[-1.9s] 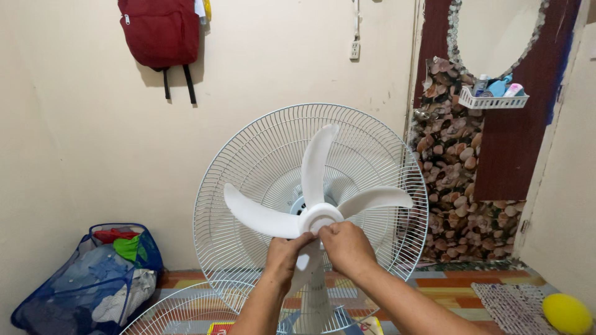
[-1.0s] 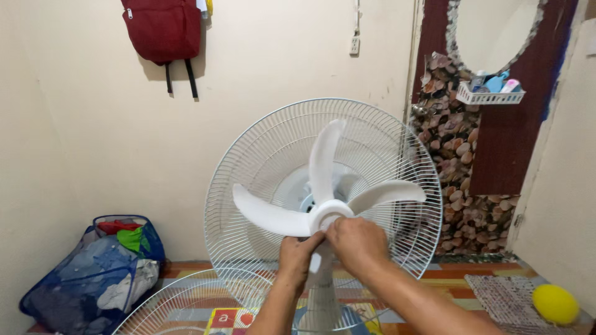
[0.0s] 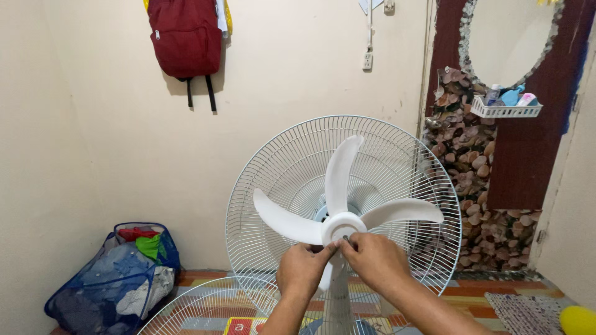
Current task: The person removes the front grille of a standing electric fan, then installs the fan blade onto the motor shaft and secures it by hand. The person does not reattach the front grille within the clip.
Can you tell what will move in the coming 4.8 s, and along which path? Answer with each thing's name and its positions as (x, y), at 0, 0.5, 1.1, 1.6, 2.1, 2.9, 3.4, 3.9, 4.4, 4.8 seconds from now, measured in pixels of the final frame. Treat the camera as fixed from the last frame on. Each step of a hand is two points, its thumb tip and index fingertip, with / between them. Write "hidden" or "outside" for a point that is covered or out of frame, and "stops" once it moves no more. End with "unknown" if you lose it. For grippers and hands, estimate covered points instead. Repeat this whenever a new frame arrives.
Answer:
white plastic blade lock nut: hidden hidden (336, 241) (350, 239) (348, 235) hidden hidden hidden hidden hidden
left hand: (338, 245)/(321, 255) (326, 251)/(312, 257) (333, 238)/(335, 223) (348, 239)/(337, 211) (344, 240)/(338, 235) (338, 243)/(333, 231) (365, 219)/(365, 221) (365, 212)/(365, 210) (362, 210)/(363, 213) (360, 214)/(363, 215)
right hand: (340, 245)/(353, 257) (340, 245)/(351, 239) (349, 251)/(352, 240) (354, 257)/(350, 258) (354, 245)/(366, 241) (347, 241)/(350, 236) (343, 246)/(343, 229) (343, 239)/(343, 228) (338, 239)/(345, 232) (336, 240)/(342, 235)

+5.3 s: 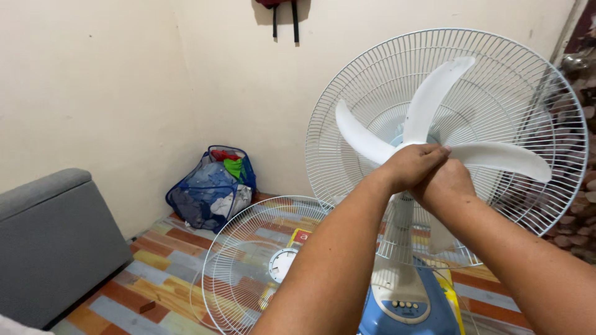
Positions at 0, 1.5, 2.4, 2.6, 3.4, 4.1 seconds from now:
white five-blade fan propeller: (415, 165) (418, 161) (423, 155) stops
left hand: (448, 151)/(447, 162) (452, 150)/(449, 163) (398, 187)/(409, 142) (418, 173)/(422, 130) (419, 175)/(426, 140) (423, 159)/(418, 136)
right hand: (413, 174)/(421, 167) (423, 179)/(424, 173) (419, 169)/(434, 170) (420, 169)/(432, 168) (436, 176)/(444, 156) (434, 173)/(446, 154)

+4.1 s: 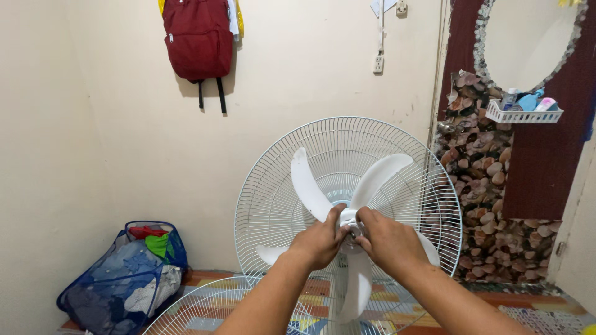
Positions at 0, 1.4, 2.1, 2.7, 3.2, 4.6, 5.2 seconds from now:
left hand: (346, 228)/(340, 205) (347, 229)/(342, 204) (344, 225)/(341, 205) (344, 226)/(340, 205) (345, 226)/(340, 205) (343, 233)/(328, 201) (322, 244)/(302, 206)
right hand: (357, 241)/(364, 222) (346, 236)/(358, 236) (346, 235)/(355, 234) (346, 234)/(356, 236) (346, 236)/(355, 235) (349, 243)/(360, 236) (347, 244)/(354, 212)

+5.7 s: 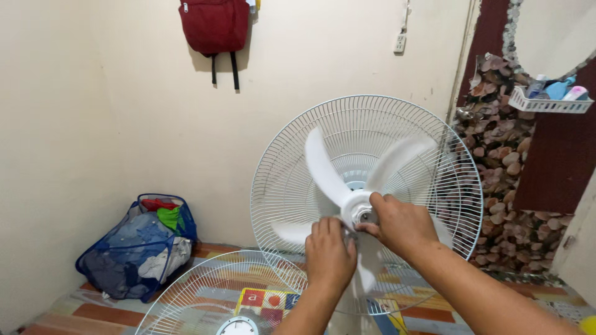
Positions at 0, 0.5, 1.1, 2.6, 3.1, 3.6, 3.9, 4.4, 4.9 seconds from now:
left hand: (352, 242)/(341, 227) (354, 221)/(346, 191) (358, 228)/(352, 191) (360, 203)/(331, 226) (360, 211)/(341, 222) (358, 211)/(344, 221) (355, 220)/(340, 215) (351, 221)/(337, 210) (358, 225)/(340, 211)
right hand: (357, 227)/(378, 205) (366, 212)/(376, 212) (366, 220)/(375, 218) (370, 217)/(383, 227) (366, 216)/(382, 226) (368, 220)/(378, 216) (367, 216)/(382, 216) (365, 216)/(380, 220) (367, 218)/(379, 221)

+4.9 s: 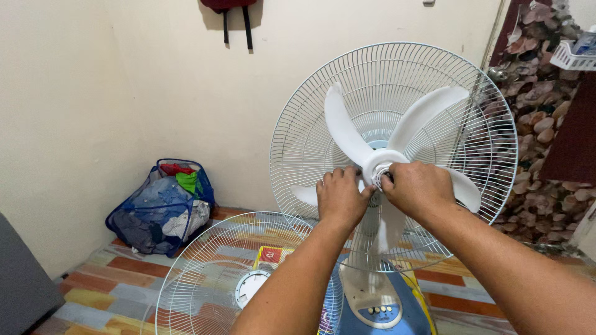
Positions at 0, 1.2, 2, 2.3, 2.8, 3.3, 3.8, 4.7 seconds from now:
white plastic blade lock nut: (384, 174) (388, 173) hidden hidden (389, 177) (397, 173) (393, 174) (390, 173)
left hand: (375, 189)/(356, 175) (378, 177)/(378, 162) (385, 177)/(392, 148) (382, 174)/(385, 153) (387, 190)/(399, 147) (388, 190)/(400, 152) (378, 195)/(388, 150) (372, 182)/(393, 139)
right hand: (384, 181)/(397, 185) (390, 180)/(399, 173) (388, 182)/(399, 178) (387, 180)/(395, 181) (389, 181)/(397, 188) (392, 182)/(399, 189) (390, 182)/(400, 178) (390, 185)/(401, 161)

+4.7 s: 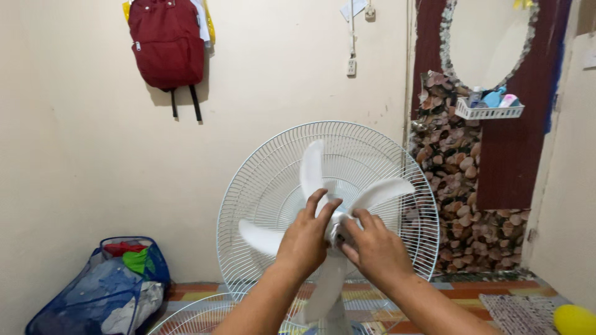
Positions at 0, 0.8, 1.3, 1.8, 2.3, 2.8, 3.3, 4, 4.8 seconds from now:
white five-blade fan propeller: (335, 226) (342, 230) (342, 232) (344, 233) (343, 230) (340, 229) (345, 236) (344, 234) (338, 231)
left hand: (325, 246)/(337, 203) (375, 208)/(365, 168) (335, 227)/(321, 213) (346, 238)/(356, 213) (340, 245)/(357, 211) (345, 246)/(357, 211) (343, 259)/(358, 225) (338, 250)/(352, 219) (329, 250)/(342, 219)
right hand: (341, 246)/(347, 222) (360, 243)/(356, 235) (343, 238)/(350, 237) (354, 247)/(359, 247) (349, 243)/(358, 245) (351, 242)/(356, 244) (348, 256)/(360, 260) (348, 252)/(360, 257) (339, 250)/(355, 257)

